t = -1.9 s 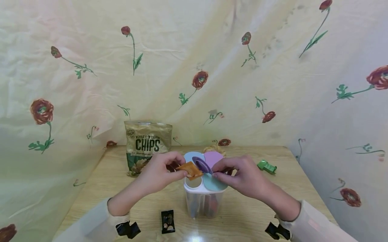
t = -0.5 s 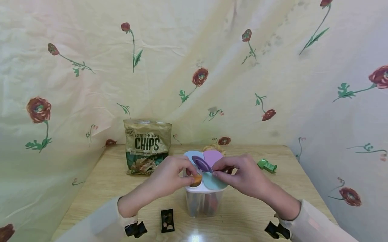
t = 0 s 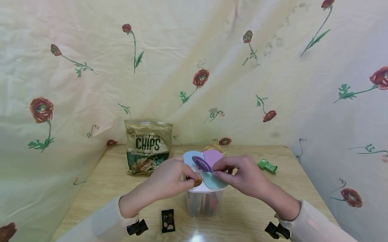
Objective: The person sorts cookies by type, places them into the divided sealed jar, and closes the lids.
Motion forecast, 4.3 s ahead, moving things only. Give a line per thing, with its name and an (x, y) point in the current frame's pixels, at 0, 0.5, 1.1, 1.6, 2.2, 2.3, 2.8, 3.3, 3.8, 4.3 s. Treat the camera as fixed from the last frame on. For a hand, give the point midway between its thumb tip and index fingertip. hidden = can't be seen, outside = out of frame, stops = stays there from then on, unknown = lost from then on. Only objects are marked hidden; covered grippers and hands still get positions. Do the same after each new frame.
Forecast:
black cookie packet: (168, 220) (168, 220) (168, 220) (168, 220) (168, 221) (167, 221) (166, 219) (163, 208) (163, 178) (182, 170)
left hand: (204, 181) (199, 173) (176, 186) (172, 208) (173, 215) (173, 215) (171, 214) (170, 201) (167, 175) (182, 166)

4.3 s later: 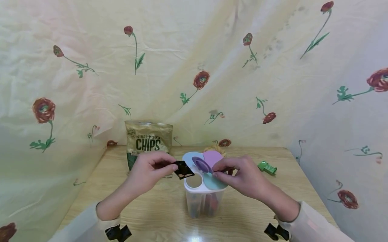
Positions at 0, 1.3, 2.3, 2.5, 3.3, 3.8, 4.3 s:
black cookie packet: (184, 169) (194, 179) (193, 178) (195, 179) (195, 186) stops
left hand: (183, 166) (197, 175) (204, 179) (207, 183) (201, 181) (201, 158) (205, 166)

